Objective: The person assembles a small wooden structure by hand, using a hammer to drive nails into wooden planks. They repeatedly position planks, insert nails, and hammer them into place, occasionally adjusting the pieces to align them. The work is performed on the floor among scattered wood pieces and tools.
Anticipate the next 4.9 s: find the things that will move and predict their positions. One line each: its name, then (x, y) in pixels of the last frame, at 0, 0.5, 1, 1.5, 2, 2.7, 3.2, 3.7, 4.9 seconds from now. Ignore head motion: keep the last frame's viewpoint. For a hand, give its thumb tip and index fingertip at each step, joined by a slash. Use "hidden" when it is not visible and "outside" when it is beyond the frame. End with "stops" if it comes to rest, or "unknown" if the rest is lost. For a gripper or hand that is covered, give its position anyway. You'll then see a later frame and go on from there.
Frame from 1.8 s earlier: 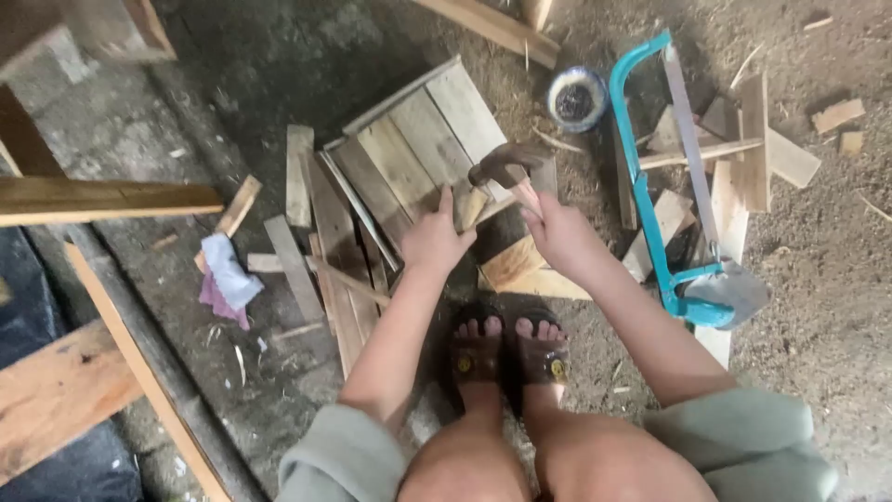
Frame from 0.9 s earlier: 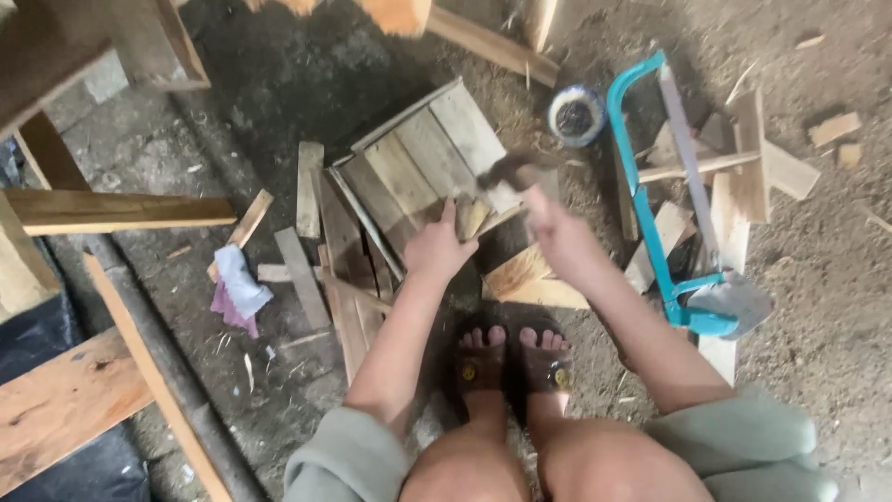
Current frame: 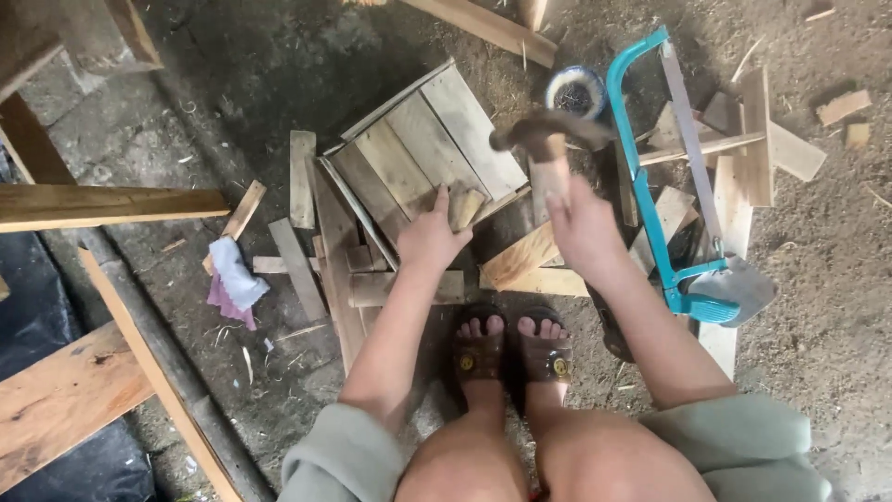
claw hammer: (555, 188) (550, 182) (524, 215) (522, 229) (534, 212) (524, 220) (546, 217) (550, 215) (602, 258)
pale grey-brown short plank: (463, 209) (464, 205) (467, 208) (465, 215) (465, 215) (467, 212) (466, 214) (466, 212) (444, 271)
left hand: (468, 229)/(441, 189) (470, 229)/(443, 187) (471, 231)/(444, 189) (471, 237)/(445, 198) (467, 237)/(443, 199) (471, 233)/(446, 194) (469, 235)/(443, 197) (468, 235)/(444, 194) (422, 238)/(480, 241)
right hand: (545, 200)/(558, 206) (540, 197)/(550, 195) (516, 226)/(528, 226) (518, 237)/(530, 235) (525, 226)/(534, 220) (510, 230)/(524, 232) (533, 228)/(547, 232) (529, 219)/(547, 220) (593, 260)/(600, 265)

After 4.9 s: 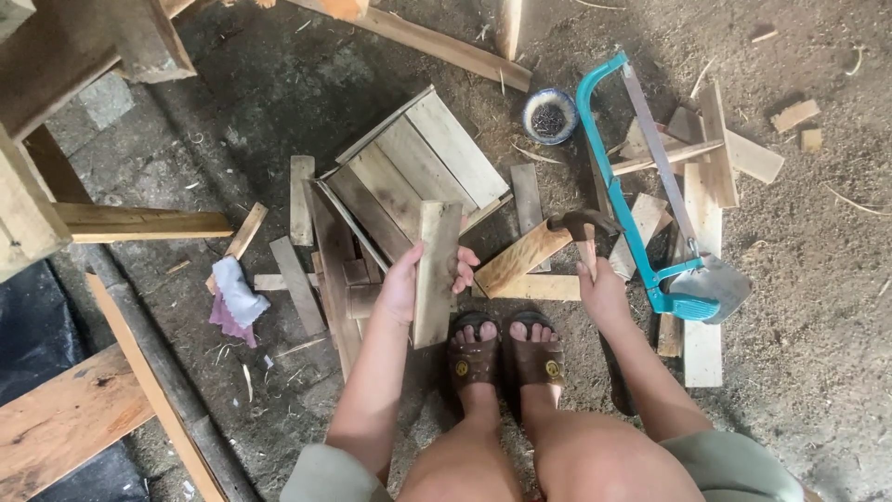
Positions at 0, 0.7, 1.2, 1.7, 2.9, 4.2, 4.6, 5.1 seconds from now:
claw hammer: (590, 262) (588, 267) (586, 266) (500, 251) (504, 247) (485, 238) (492, 241) (519, 228)
pale grey-brown short plank: (436, 272) (426, 234) stops
left hand: (415, 240)/(470, 243) (441, 245)/(414, 219) (442, 246)/(414, 216) (442, 252)/(406, 228) (441, 253)/(407, 226) (441, 255)/(408, 228) (440, 253)/(407, 230) (438, 255)/(401, 231)
right hand: (581, 264)/(588, 269) (578, 270)/(585, 274) (579, 267)/(584, 272) (495, 255)/(504, 245) (489, 253)/(500, 248) (478, 246)/(497, 248) (486, 251)/(496, 256) (511, 239)/(523, 241)

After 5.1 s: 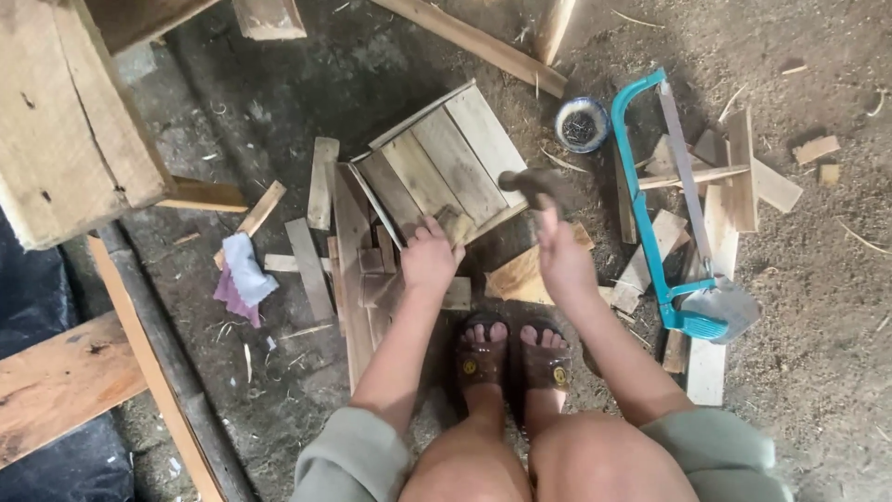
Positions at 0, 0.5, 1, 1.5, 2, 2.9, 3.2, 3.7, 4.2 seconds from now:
claw hammer: (548, 226) (599, 254) (621, 267) (609, 285) (624, 298) stops
pale grey-brown short plank: (452, 227) (448, 270) (464, 280) (512, 279) (538, 282) (536, 320) (532, 328) (474, 258) (417, 248)
left hand: (459, 247)/(426, 219) (436, 231)/(473, 230) (445, 248)/(499, 238) (494, 277)/(524, 227) (523, 308)/(536, 239) (528, 299)/(566, 257) (523, 292)/(565, 261) (474, 268)/(473, 246) (418, 255)/(412, 242)
right hand: (539, 235)/(549, 239) (593, 260)/(599, 267) (615, 268)/(625, 273) (597, 282)/(615, 276) (564, 287)/(588, 254) (583, 287)/(576, 286) (580, 284)/(577, 287) (573, 266)/(571, 268) (539, 267)/(536, 282)

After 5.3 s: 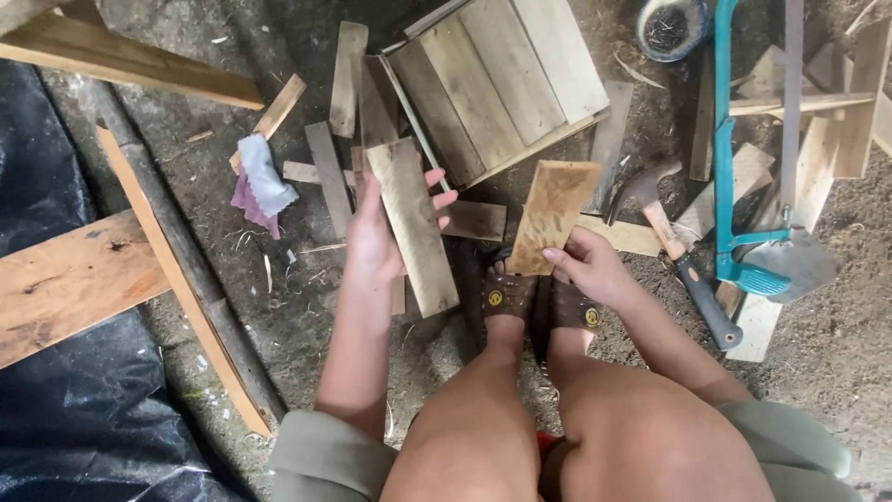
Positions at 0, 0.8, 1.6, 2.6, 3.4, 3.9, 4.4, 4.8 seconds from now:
pale grey-brown short plank: (413, 226) (451, 240) (482, 275) (491, 261) (473, 238) (449, 222) (450, 220) (463, 218)
orange-brown short plank: (552, 218) (556, 217) (559, 226) (585, 206) (573, 205) (568, 231) (594, 228) (565, 238)
left hand: (364, 169)/(412, 155) (443, 197)/(470, 186) (458, 213)/(499, 229) (468, 220)/(487, 233) (391, 185)/(441, 171) (352, 190)/(393, 162) (420, 196)/(420, 162) (467, 220)/(462, 172)
right hand: (550, 253)/(551, 248) (561, 240)/(566, 236) (578, 229)/(567, 214) (586, 222)/(583, 210) (575, 243)/(573, 229) (573, 258)/(566, 223) (587, 252)/(567, 218) (580, 264)/(570, 235)

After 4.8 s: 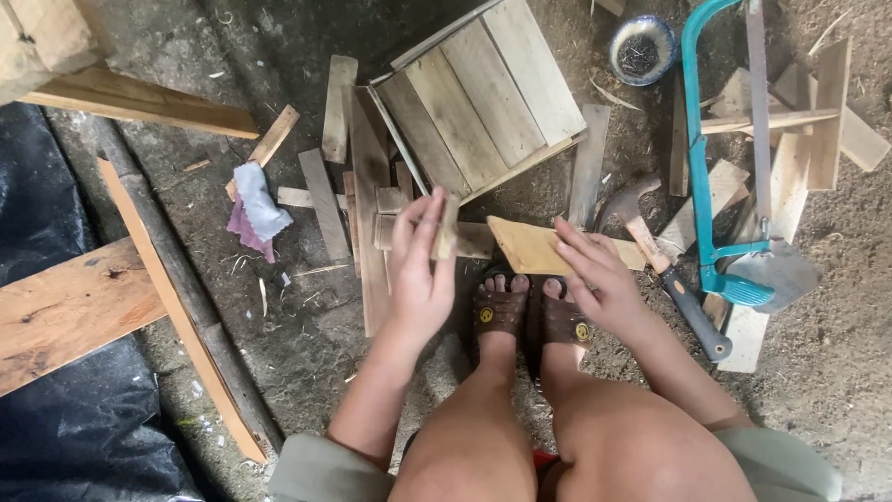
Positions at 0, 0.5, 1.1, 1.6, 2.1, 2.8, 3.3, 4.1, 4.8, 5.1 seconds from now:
pale grey-brown short plank: (446, 230) (485, 265) (497, 280) (494, 280) (489, 280) (494, 277) (493, 273) (477, 279) (465, 174) (468, 173)
orange-brown short plank: (537, 248) (548, 265) (554, 271) (553, 275) (560, 273) (546, 271) (547, 268) (525, 273) (565, 232) (575, 243)
left hand: (450, 232)/(444, 186) (475, 255)/(485, 212) (487, 263)/(498, 227) (471, 264)/(493, 227) (483, 273)/(490, 227) (489, 274)/(492, 224) (491, 272)/(493, 220) (500, 335)/(488, 227) (471, 164)/(462, 153) (477, 164)/(455, 166)
right hand: (563, 272)/(551, 244) (570, 283)/(561, 258) (576, 288)/(565, 263) (574, 289)/(564, 267) (586, 281)/(573, 266) (569, 291)/(558, 270) (566, 293)/(560, 267) (541, 298)/(532, 277) (578, 259)/(587, 229) (627, 255)/(637, 231)

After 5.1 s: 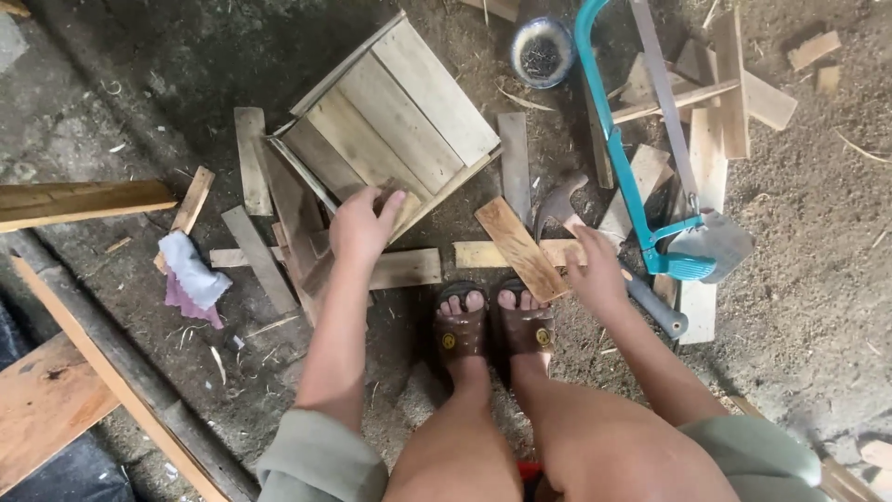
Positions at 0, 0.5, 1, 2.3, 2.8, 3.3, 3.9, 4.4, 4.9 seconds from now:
claw hammer: (602, 254) (604, 252) (602, 247) (491, 209) (467, 207) (473, 193) (574, 207) (573, 230) (583, 238)
pale grey-brown short plank: (396, 205) (394, 193) (399, 195) (405, 196) (404, 195) (404, 200) (403, 206) (381, 223) (369, 259)
left hand: (401, 196)/(383, 200) (406, 190)/(374, 184) (421, 220)/(370, 176) (408, 239)/(376, 194) (408, 236)/(376, 195) (407, 244)/(376, 202) (417, 242)/(380, 207) (394, 263)/(386, 238) (342, 257)/(383, 252)
right hand: (567, 254)/(573, 228) (592, 252)/(602, 233) (591, 247)/(610, 239) (485, 222)/(485, 220) (461, 220)/(468, 221) (467, 208)/(474, 214) (565, 217)/(553, 232) (560, 231)/(571, 227) (564, 230)/(585, 211)

